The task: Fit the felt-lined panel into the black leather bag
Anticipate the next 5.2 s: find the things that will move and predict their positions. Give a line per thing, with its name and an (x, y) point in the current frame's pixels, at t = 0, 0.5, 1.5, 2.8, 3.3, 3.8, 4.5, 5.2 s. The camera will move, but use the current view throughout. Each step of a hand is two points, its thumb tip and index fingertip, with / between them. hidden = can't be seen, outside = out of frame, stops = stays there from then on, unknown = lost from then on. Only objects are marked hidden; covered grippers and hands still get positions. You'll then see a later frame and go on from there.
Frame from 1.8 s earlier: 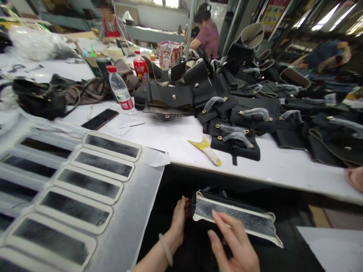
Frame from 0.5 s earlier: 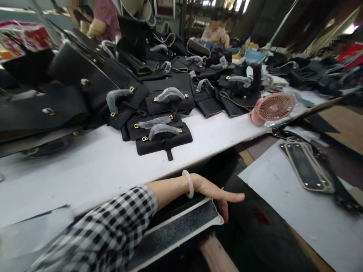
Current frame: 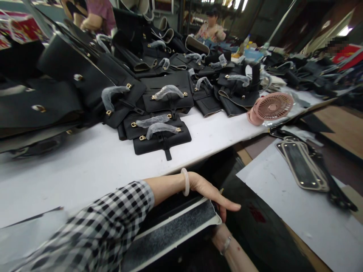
felt-lined panel with cream edge: (171, 234) (172, 236) (178, 231) (171, 233) (178, 232) (176, 236) (178, 234) (182, 232)
black leather bag: (179, 253) (186, 253) (192, 247) (177, 258) (191, 245) (185, 253) (187, 248) (188, 251)
yellow plastic scraper: hidden (237, 248) (222, 231) hidden (204, 188) (214, 187) (221, 194) (221, 196)
left hand: (238, 213)/(222, 224) (215, 226)/(226, 217) (216, 221)/(233, 206) (208, 197)/(208, 196) (208, 198)/(208, 204) (207, 199)/(207, 208) (204, 199)/(196, 171) (207, 195)/(206, 198)
right hand: (211, 206)/(211, 213) (230, 238)/(234, 253) (219, 227)/(219, 240) unknown

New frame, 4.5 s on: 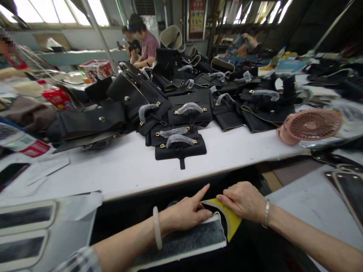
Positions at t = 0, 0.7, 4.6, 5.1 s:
felt-lined panel with cream edge: (180, 243) (185, 242) (169, 234) (159, 240)
black leather bag: (187, 261) (188, 264) (164, 260) (153, 267)
yellow plastic scraper: (230, 214) (231, 218) (134, 218) (136, 220)
left hand: (211, 215)/(208, 185) (214, 212)/(215, 215) (153, 204)/(159, 206) unknown
right hand: (218, 196)/(232, 205) (213, 198)/(225, 207) (113, 240)/(134, 219) (114, 243)/(134, 222)

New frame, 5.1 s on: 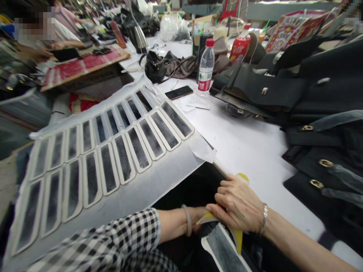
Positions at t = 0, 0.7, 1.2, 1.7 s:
felt-lined panel with cream edge: (228, 253) (231, 258) (231, 264) outside
black leather bag: (210, 258) (211, 263) (210, 268) outside
yellow plastic scraper: (233, 217) (238, 221) (238, 226) (239, 244)
right hand: (208, 205)/(224, 209) (210, 203)/(223, 210) (216, 201)/(224, 213) (221, 209)/(228, 227)

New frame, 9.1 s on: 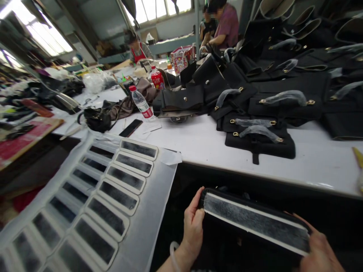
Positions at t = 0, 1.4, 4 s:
felt-lined panel with cream edge: (255, 223) (242, 213) (219, 202)
left hand: (202, 210)/(203, 190) (202, 195)/(208, 187) unknown

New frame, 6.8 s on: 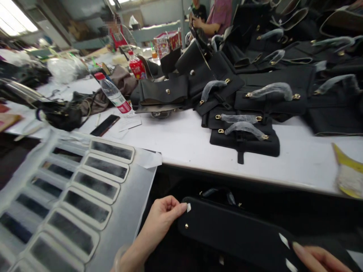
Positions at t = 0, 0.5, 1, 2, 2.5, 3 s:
black leather base panel with studs: (238, 236) (236, 232) (232, 230) (233, 233) (219, 218) (227, 226)

